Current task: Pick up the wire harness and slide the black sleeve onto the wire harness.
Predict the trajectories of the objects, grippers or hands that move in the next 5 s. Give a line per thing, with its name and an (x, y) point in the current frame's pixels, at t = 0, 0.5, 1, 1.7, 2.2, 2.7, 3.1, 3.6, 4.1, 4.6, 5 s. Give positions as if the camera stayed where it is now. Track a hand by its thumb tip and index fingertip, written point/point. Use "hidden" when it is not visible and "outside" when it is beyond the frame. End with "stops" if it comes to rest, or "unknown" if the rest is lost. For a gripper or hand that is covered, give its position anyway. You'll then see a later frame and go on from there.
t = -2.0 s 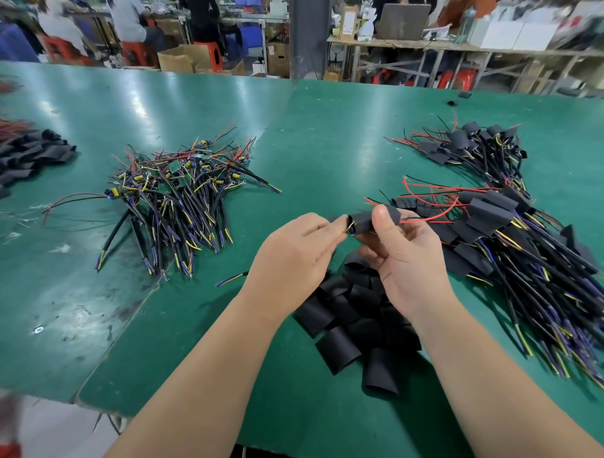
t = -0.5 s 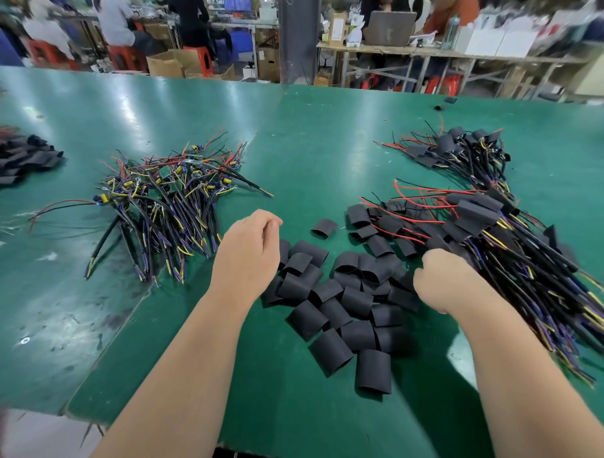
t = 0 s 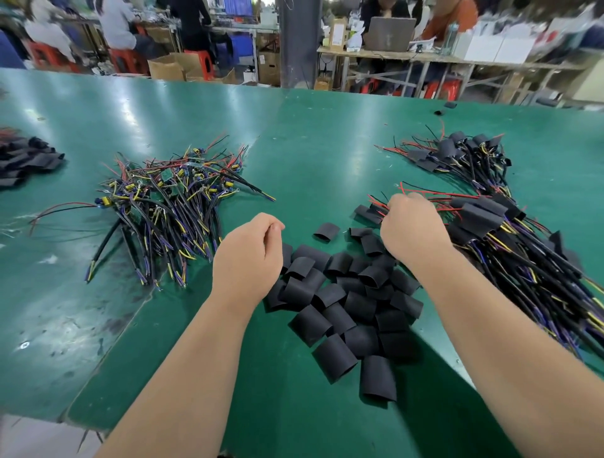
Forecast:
pile of black sleeves: (349, 300) (350, 301) (344, 305) (338, 304) (329, 308) (331, 308) (323, 306) (315, 302) (321, 301) stops
left hand: (271, 223)/(280, 229) (271, 221)/(278, 228) (269, 221)/(276, 230) (267, 219)/(274, 225) (237, 228)/(227, 219) (241, 229)/(232, 219) (239, 231)/(230, 220) (222, 237)/(198, 221) (188, 236)/(198, 243) (195, 232)/(186, 247) (197, 226)/(177, 241)
right hand: (394, 215)/(396, 210) (366, 197)/(393, 209) (309, 206)/(321, 205) (302, 212)/(310, 202) (349, 255)/(382, 250) (347, 235)/(379, 225) (296, 225)/(305, 216) (329, 263)/(355, 243) (330, 243)/(333, 219) (381, 261)/(389, 241) (428, 263)/(425, 254)

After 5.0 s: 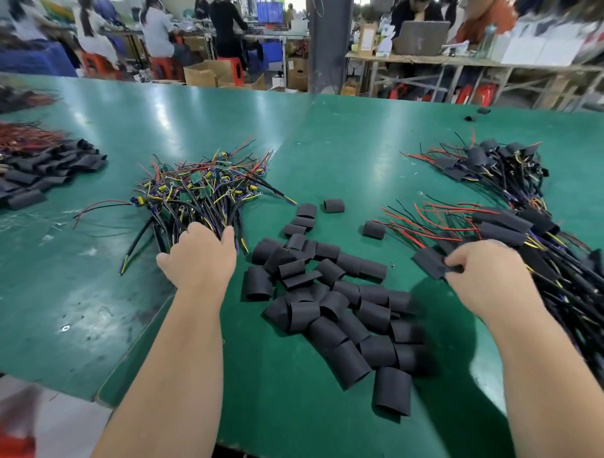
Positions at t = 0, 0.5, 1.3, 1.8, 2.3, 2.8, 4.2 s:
wire harness with circuit board: hidden (206, 206) (373, 210) (346, 242) (352, 244) (329, 234) (303, 208)
left hand: (221, 227)/(202, 241) (230, 212)/(233, 233) (297, 245)/(318, 245) (320, 238)/(337, 216) (337, 244)/(341, 246) (324, 239)/(320, 245) (289, 216)/(290, 223)
right hand: (451, 275)/(448, 266) (418, 265)/(424, 250) (407, 215)/(410, 193) (354, 241)/(361, 233) (346, 245)/(359, 235) (354, 273)/(363, 259) (362, 241)/(369, 223)

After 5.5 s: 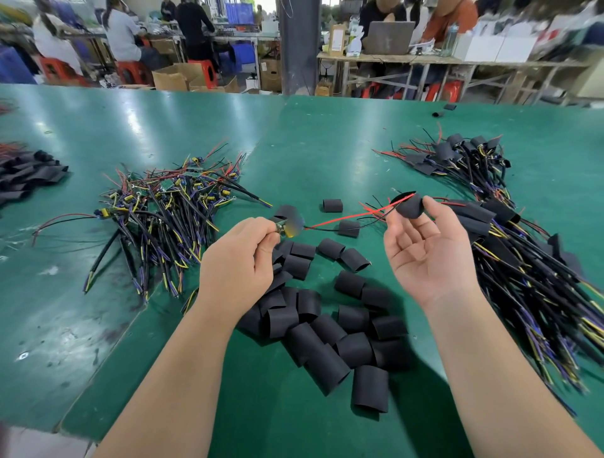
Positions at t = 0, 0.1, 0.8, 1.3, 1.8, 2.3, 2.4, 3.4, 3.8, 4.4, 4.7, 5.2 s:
wire harness with circuit board: (287, 227) (288, 228) (287, 230) (284, 228) (296, 231) (322, 239) (324, 238) (314, 244) (313, 238) (473, 193) (430, 265) hidden
black sleeve: (408, 205) (409, 204) (412, 213) (415, 215) (388, 221) (356, 226) (357, 225) (328, 241) (323, 232) (471, 160) (428, 243) hidden
left hand: (269, 233)/(270, 238) (269, 232)/(271, 239) (268, 233)/(271, 239) (265, 230)/(268, 237) (280, 237)/(281, 246) (303, 239)/(306, 253) (304, 238)/(308, 254) (310, 245)/(310, 254) (308, 243)/(310, 252) (243, 235)/(241, 224) (219, 239)/(215, 239) (212, 227)/(200, 239)
right hand: (418, 199)/(401, 203) (420, 197)/(404, 204) (420, 202)/(408, 203) (421, 209)/(403, 209) (386, 210)/(398, 204) (356, 230)/(349, 208) (358, 229)/(348, 205) (330, 242)/(323, 220) (320, 251)/(318, 211) (470, 164)/(474, 151) (435, 263)/(423, 241) (391, 255)/(384, 246)

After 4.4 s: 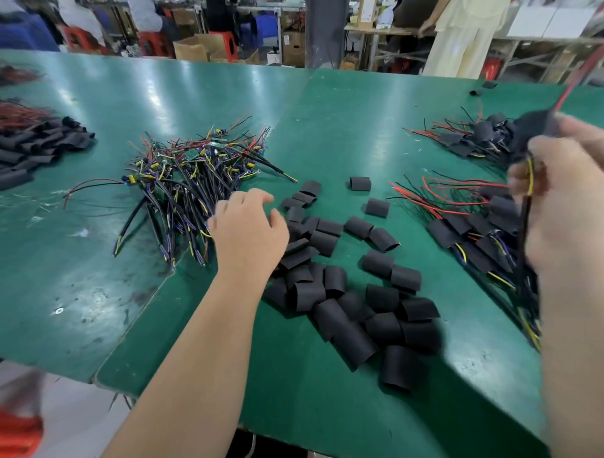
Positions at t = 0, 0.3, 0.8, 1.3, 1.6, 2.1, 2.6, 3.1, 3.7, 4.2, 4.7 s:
wire harness with circuit board: (530, 170) (466, 249) hidden hidden hidden hidden hidden hidden hidden hidden hidden
black sleeve: (533, 132) (466, 226) hidden hidden hidden hidden hidden hidden hidden hidden hidden
wire harness with circuit board: hidden hidden hidden hidden (216, 174) (358, 226) (370, 200) (362, 221) (351, 229) (367, 230) (338, 216)
left hand: (270, 207)/(269, 196) (245, 211)/(240, 211) (238, 199)/(225, 210) (208, 204)/(206, 220) (220, 188)/(226, 207) (310, 289)/(315, 298) (256, 254)/(247, 269) (356, 229)/(354, 214) (332, 219)/(334, 244) (355, 233)/(353, 231) (321, 216)/(322, 219)
right hand: (531, 137)/(537, 122) (473, 247)/(460, 223) (425, 236)/(417, 226) (413, 230)/(407, 227) (409, 230)/(400, 229) (385, 195)/(358, 200) (388, 212)/(377, 184) (373, 206)/(384, 218) (351, 242)/(360, 225) (378, 206)/(391, 224) (365, 269)/(370, 243)

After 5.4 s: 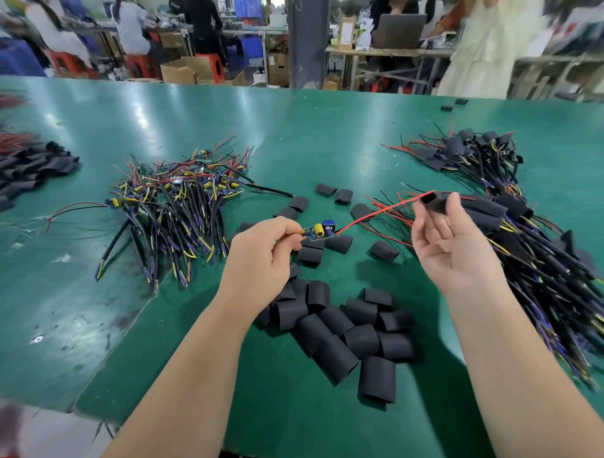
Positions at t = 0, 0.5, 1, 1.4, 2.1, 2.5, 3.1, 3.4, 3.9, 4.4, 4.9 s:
wire harness with circuit board: (315, 231) (315, 231) (312, 225) (314, 229) (333, 241) (332, 231) (334, 238) (335, 239) (327, 236) (331, 244) (329, 239)
black sleeve: (436, 202) (431, 209) (429, 208) (436, 201) (363, 236) (366, 222) (357, 232) (356, 230) (347, 229) (346, 235) (342, 234)
left hand: (292, 232)/(300, 235) (290, 233)/(301, 234) (288, 227)/(297, 229) (289, 231)/(300, 230) (305, 242)/(311, 241) (308, 235)/(314, 237) (306, 237)/(313, 238) (307, 237)/(315, 238) (309, 236)/(314, 240) (319, 232)/(317, 251) (323, 232)/(318, 248)
right hand: (447, 196)/(430, 200) (441, 198)/(422, 207) (442, 197)/(416, 210) (448, 188)/(415, 199) (360, 217)/(381, 227) (365, 225)/(361, 207) (361, 224)/(347, 229) (364, 223)/(360, 215) (365, 219)/(344, 210) (358, 223)/(336, 224) (352, 225)/(334, 228)

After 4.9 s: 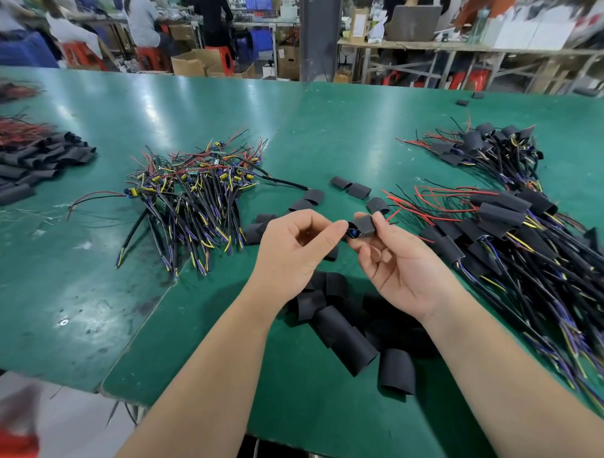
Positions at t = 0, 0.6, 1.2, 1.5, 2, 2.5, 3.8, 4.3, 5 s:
wire harness with circuit board: (350, 230) (350, 232) (434, 175) (473, 235) hidden hidden hidden hidden hidden
black sleeve: (363, 226) (358, 226) (459, 164) hidden hidden hidden hidden hidden hidden
wire harness with circuit board: hidden hidden hidden hidden hidden hidden (231, 186) (248, 226) (361, 203)
pile of black sleeves: (349, 312) (349, 312) (349, 312) (349, 312) (343, 301) (336, 299) (325, 286) stops
left hand: (344, 223)/(339, 240) (340, 226)/(340, 237) (291, 191)/(319, 219) (287, 202)/(309, 222) (252, 201)/(275, 212) (221, 199)/(247, 200) (223, 181)/(224, 186) (224, 239)/(227, 233) (298, 213)/(304, 220)
right hand: (373, 217)/(356, 219) (361, 228)/(358, 210) (462, 160)/(459, 169) (457, 196)/(462, 182) (347, 200)/(355, 193) (309, 187)/(321, 206) (353, 248)/(338, 242) (356, 248)/(340, 241) (388, 216)/(386, 197)

